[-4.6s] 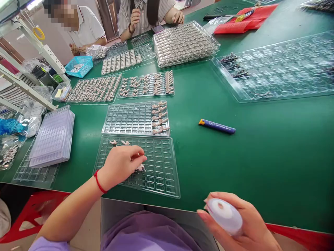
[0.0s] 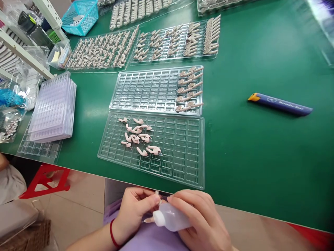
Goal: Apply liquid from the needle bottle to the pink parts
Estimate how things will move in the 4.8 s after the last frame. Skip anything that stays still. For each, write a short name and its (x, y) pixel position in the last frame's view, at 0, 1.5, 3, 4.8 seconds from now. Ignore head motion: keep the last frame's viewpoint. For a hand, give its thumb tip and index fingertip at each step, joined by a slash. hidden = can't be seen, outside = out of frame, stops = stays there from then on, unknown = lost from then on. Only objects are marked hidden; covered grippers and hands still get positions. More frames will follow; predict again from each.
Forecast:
translucent needle bottle: (173, 217) (247, 208) (249, 203) hidden
pink plastic part: (158, 196) (164, 104) (169, 100) (172, 105)
pink plastic part: (147, 128) hidden hidden (147, 181)
left hand: (160, 196)/(159, 206) (161, 102)/(164, 108) (181, 98)/(178, 100) (136, 189)/(146, 184)
right hand: (180, 204)/(169, 202) (216, 191)/(234, 187) (218, 188)/(236, 185) unknown

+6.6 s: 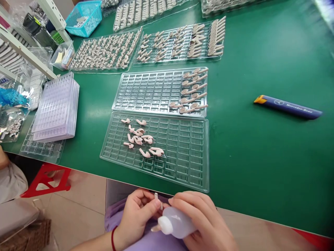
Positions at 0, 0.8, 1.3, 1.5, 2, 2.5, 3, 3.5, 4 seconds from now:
translucent needle bottle: (177, 222) outside outside (201, 246) (178, 222) (176, 222) (217, 237) (282, 209) (279, 208)
pink plastic part: (158, 199) (174, 233) (174, 229) (167, 215) (161, 200) (161, 199) (159, 203) (167, 133) (171, 91)
left hand: (161, 200)/(157, 204) (178, 236)/(184, 241) (178, 233)/(183, 237) (170, 214)/(173, 218) (164, 199)/(165, 206) (165, 198)/(166, 205) (157, 207)/(165, 200) (159, 138)/(164, 139) (165, 92)/(168, 95)
right hand: (181, 209)/(172, 205) (192, 236)/(191, 240) (190, 233)/(187, 237) (185, 221)/(185, 220) (184, 207)/(173, 206) (180, 206)/(171, 206) (194, 215)/(202, 213) (231, 192)/(253, 188) (235, 188)/(258, 186)

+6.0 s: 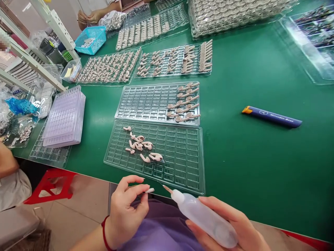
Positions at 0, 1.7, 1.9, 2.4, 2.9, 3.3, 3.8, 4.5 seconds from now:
translucent needle bottle: (206, 218) (207, 225) (202, 233) (182, 229) (179, 224) (179, 224) (180, 226) (254, 216)
pink plastic part: (150, 190) (149, 187) (156, 205) (158, 203) (161, 202) (161, 202) (161, 202) (162, 187)
left hand: (142, 193)/(150, 188) (141, 191)/(150, 188) (156, 207)/(158, 199) (163, 207)/(166, 211) (164, 203)/(168, 212) (166, 201)/(168, 211) (166, 204)/(167, 211) (158, 193)/(166, 188)
right hand: (195, 219)/(198, 201) (196, 225)/(197, 204) (186, 222)/(185, 205) (177, 211)/(172, 209) (177, 210)/(170, 204) (177, 209)/(170, 205) (178, 210)/(171, 207) (212, 197)/(227, 191)

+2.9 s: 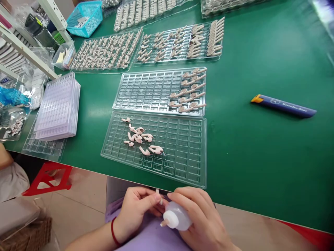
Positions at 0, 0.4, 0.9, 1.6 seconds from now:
translucent needle bottle: (177, 216) (177, 216) (178, 218) (257, 209)
pink plastic part: (159, 195) (159, 196) (160, 196) (161, 181)
left hand: (162, 196)/(165, 204) (164, 194)/(166, 203) (164, 197)/(165, 203) (157, 187)/(165, 183)
right hand: (175, 202)/(169, 198) (175, 202)/(168, 198) (177, 203)/(169, 200) (212, 190)/(230, 184)

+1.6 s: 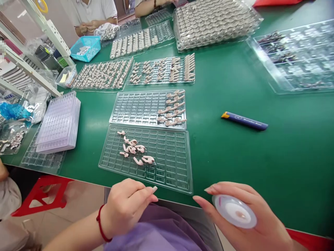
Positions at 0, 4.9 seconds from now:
pink plastic part: (154, 189) (162, 107)
pink plastic part: (121, 133) (143, 191)
left hand: (151, 195)/(158, 190) (140, 196)/(143, 192)

